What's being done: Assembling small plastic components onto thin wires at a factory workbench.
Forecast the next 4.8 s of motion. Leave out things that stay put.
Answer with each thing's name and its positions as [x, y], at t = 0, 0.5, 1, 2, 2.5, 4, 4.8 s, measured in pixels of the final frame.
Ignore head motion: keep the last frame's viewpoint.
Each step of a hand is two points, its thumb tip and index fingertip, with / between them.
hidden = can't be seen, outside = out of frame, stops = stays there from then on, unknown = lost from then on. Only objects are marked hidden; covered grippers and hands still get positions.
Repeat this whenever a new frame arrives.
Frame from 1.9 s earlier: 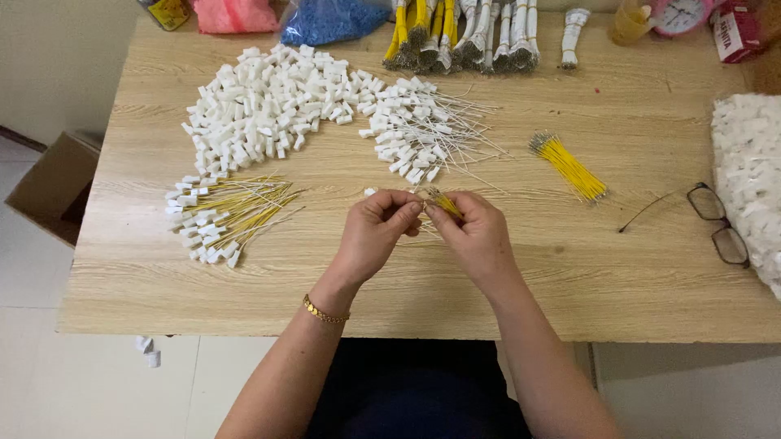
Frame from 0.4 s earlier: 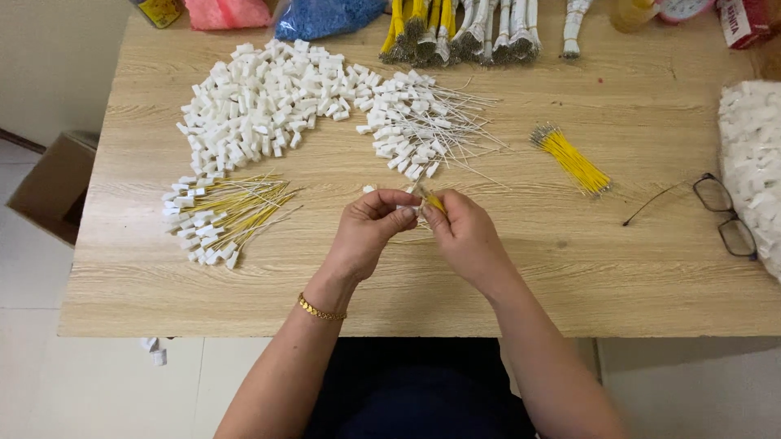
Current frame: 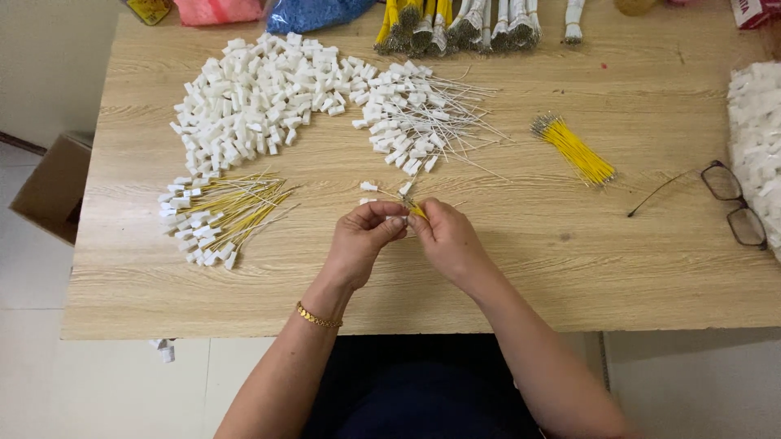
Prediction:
small bunch of yellow wires: [417, 211] [526, 156] [477, 174] [456, 198] [439, 204] [422, 200] [418, 205]
white connector with wire: [404, 221] [377, 206] hidden hidden hidden hidden hidden
white connector with wire: hidden hidden hidden [418, 201] [403, 204] [400, 206] [401, 214]
left hand: [402, 221]/[398, 208] [387, 209]/[385, 197] [424, 159]/[414, 150] [418, 204]/[418, 199] [397, 204]/[400, 191] [391, 199]/[396, 196] [393, 208]/[395, 204]
right hand: [411, 217]/[417, 222] [514, 156]/[500, 162] [470, 176]/[465, 182] [439, 200]/[437, 208] [423, 210]/[430, 207] [413, 206]/[417, 213] [411, 212]/[417, 216]

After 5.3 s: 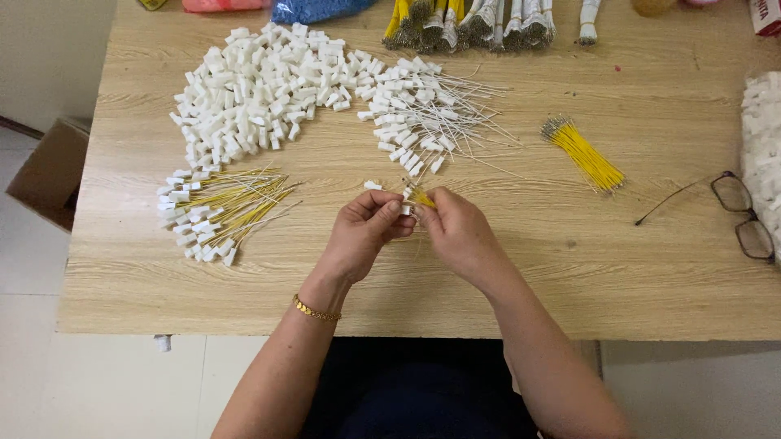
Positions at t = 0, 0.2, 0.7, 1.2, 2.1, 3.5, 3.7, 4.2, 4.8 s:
small bunch of yellow wires: [422, 199] [429, 201] [430, 202] [439, 200] [513, 152] [549, 171] [545, 154] [441, 182] [453, 190]
white connector with wire: [406, 210] [406, 209] [412, 211] [416, 210] [385, 206] hidden hidden hidden hidden
white connector with wire: hidden hidden hidden hidden hidden [379, 164] [384, 161] [414, 174] [401, 192]
left hand: [398, 204]/[402, 201] [396, 203]/[400, 199] [402, 208]/[404, 205] [407, 207]/[408, 200] [400, 202]/[397, 195] [374, 168]/[376, 160] [378, 169]/[383, 156] [420, 181]/[419, 174] [410, 194]/[412, 179]
right hand: [420, 207]/[424, 208] [420, 213]/[427, 211] [421, 209]/[428, 209] [430, 208]/[431, 215] [508, 157]/[495, 167] [535, 177]/[526, 173] [532, 166]/[522, 155] [442, 188]/[436, 197] [433, 197]/[434, 194]

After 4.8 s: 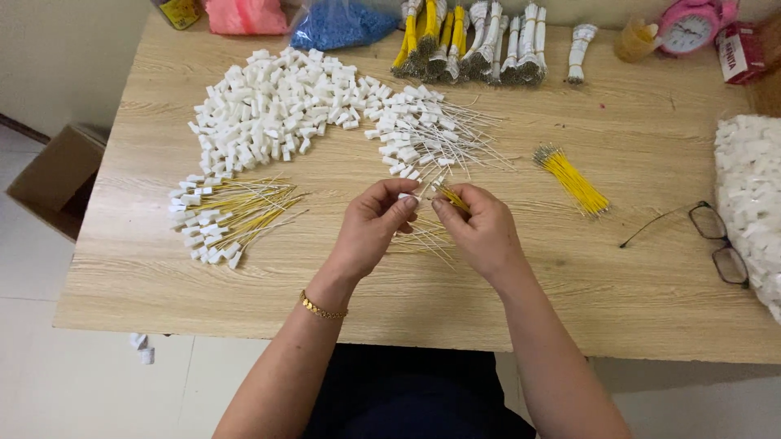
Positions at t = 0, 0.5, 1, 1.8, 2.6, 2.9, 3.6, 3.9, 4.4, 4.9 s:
small bunch of yellow wires: [454, 198] [449, 202] [445, 205] [425, 204] [452, 177] [450, 185] [448, 207] [445, 211] [444, 211] [439, 215]
white connector with wire: [406, 199] [412, 202] [418, 211] [410, 216] hidden hidden hidden hidden hidden hidden
white connector with wire: hidden hidden hidden hidden hidden [356, 135] [411, 204] [413, 205] [406, 212] [407, 215]
left hand: [414, 201]/[416, 187] [404, 199]/[409, 193] [413, 207]/[413, 200] [405, 215]/[405, 211] [380, 140]/[378, 135] [360, 140]/[361, 131] [407, 213]/[408, 213] [407, 213]/[407, 213] [398, 211]/[402, 202] [399, 208]/[404, 205]
right hand: [436, 204]/[437, 201] [433, 209]/[435, 208] [428, 211]/[432, 213] [420, 213]/[425, 217] [451, 186]/[448, 186] [440, 192]/[443, 195] [422, 214]/[427, 208] [423, 216]/[425, 214] [423, 217]/[429, 209] [421, 220]/[423, 214]

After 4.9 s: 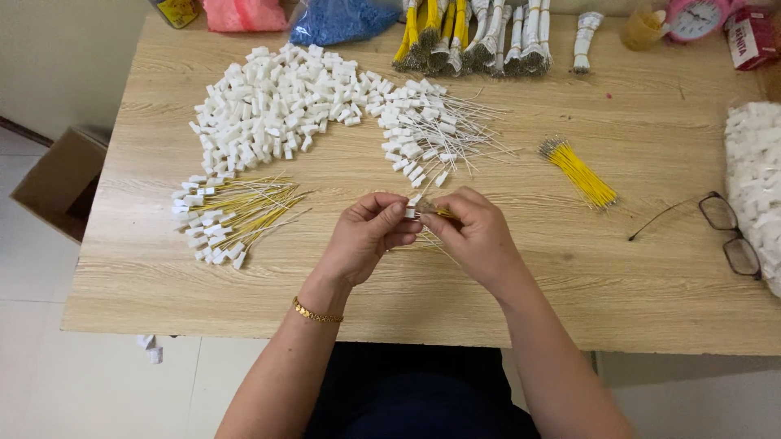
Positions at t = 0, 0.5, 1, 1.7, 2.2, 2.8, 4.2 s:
small bunch of yellow wires: [443, 212] [441, 210] [480, 174] [473, 176] [477, 173] [432, 214] [444, 208]
white connector with wire: hidden hidden hidden hidden [396, 104] [416, 207] [405, 212]
left hand: [401, 206]/[407, 202] [411, 207]/[412, 205] [404, 216]/[404, 211] [405, 117]/[401, 105] [397, 117]/[401, 108] [416, 209]/[415, 206] [394, 199]/[403, 205]
right hand: [424, 218]/[426, 211] [429, 216]/[434, 218] [472, 180]/[462, 185] [472, 180]/[466, 182] [463, 176]/[464, 172] [432, 222]/[433, 228] [433, 215]/[432, 212]

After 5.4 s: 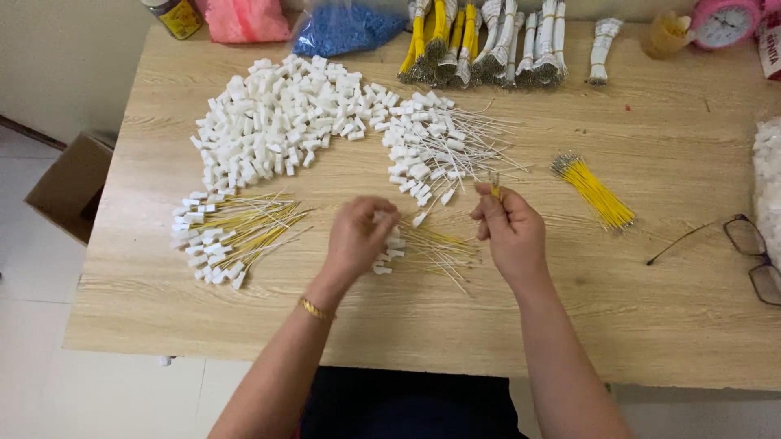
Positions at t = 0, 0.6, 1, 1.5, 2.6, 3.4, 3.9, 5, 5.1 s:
small bunch of yellow wires: [495, 191] [472, 194] [475, 207] [443, 249] [449, 258] [438, 252] [439, 252] [479, 204] [475, 206]
white connector with wire: hidden hidden [355, 124] [413, 239] [403, 243] [411, 247] [416, 250] hidden hidden
left hand: [396, 213]/[395, 209] [383, 128]/[383, 120] [361, 127]/[357, 115] [410, 245]/[414, 237] [397, 247]/[400, 227] [403, 246]/[410, 229] [409, 248]/[413, 234] [399, 139]/[401, 124] [400, 136]/[401, 119]
right hand: [488, 196]/[478, 190] [467, 197]/[462, 201] [461, 213]/[460, 214] [434, 254]/[431, 253] [430, 263]/[435, 260] [421, 260]/[426, 253] [428, 257]/[429, 256] [476, 211]/[469, 210] [470, 214]/[464, 211]

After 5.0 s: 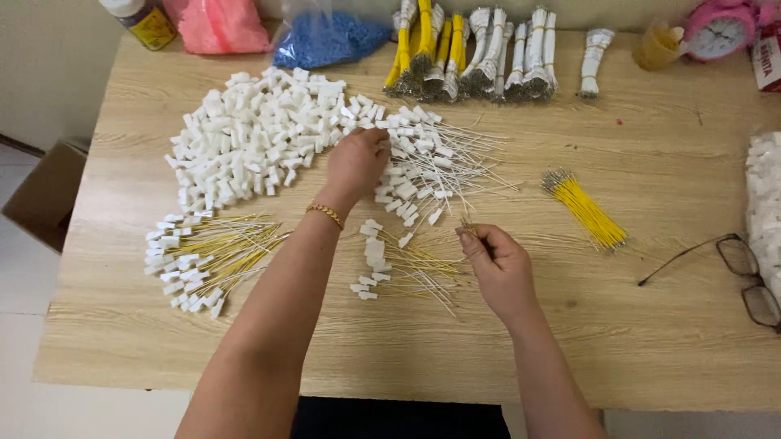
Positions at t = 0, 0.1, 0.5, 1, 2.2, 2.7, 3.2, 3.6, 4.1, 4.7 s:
small bunch of yellow wires: [469, 229] [464, 231] [456, 238] [455, 239] [454, 286] [454, 290] [442, 286] [450, 259] [434, 256] [483, 231]
white connector with wire: hidden hidden hidden [381, 147] [416, 274] [402, 274] [408, 266] [412, 249] [406, 249] [377, 244]
left hand: [387, 155]/[388, 139] [388, 152]/[388, 134] [391, 152]/[393, 141] [395, 148]/[393, 139] [414, 277]/[419, 279] [386, 261]/[402, 263] [396, 250]/[403, 258] [398, 236]/[405, 243] [393, 234]/[398, 243] [379, 248]/[381, 248]
right hand: [465, 237]/[459, 235] [460, 240]/[454, 236] [453, 245]/[449, 243] [454, 243]/[448, 243] [429, 286]/[432, 284] [429, 294]/[434, 288] [421, 287]/[421, 282] [432, 266]/[435, 258] [426, 260]/[428, 256] [475, 240]/[462, 240]

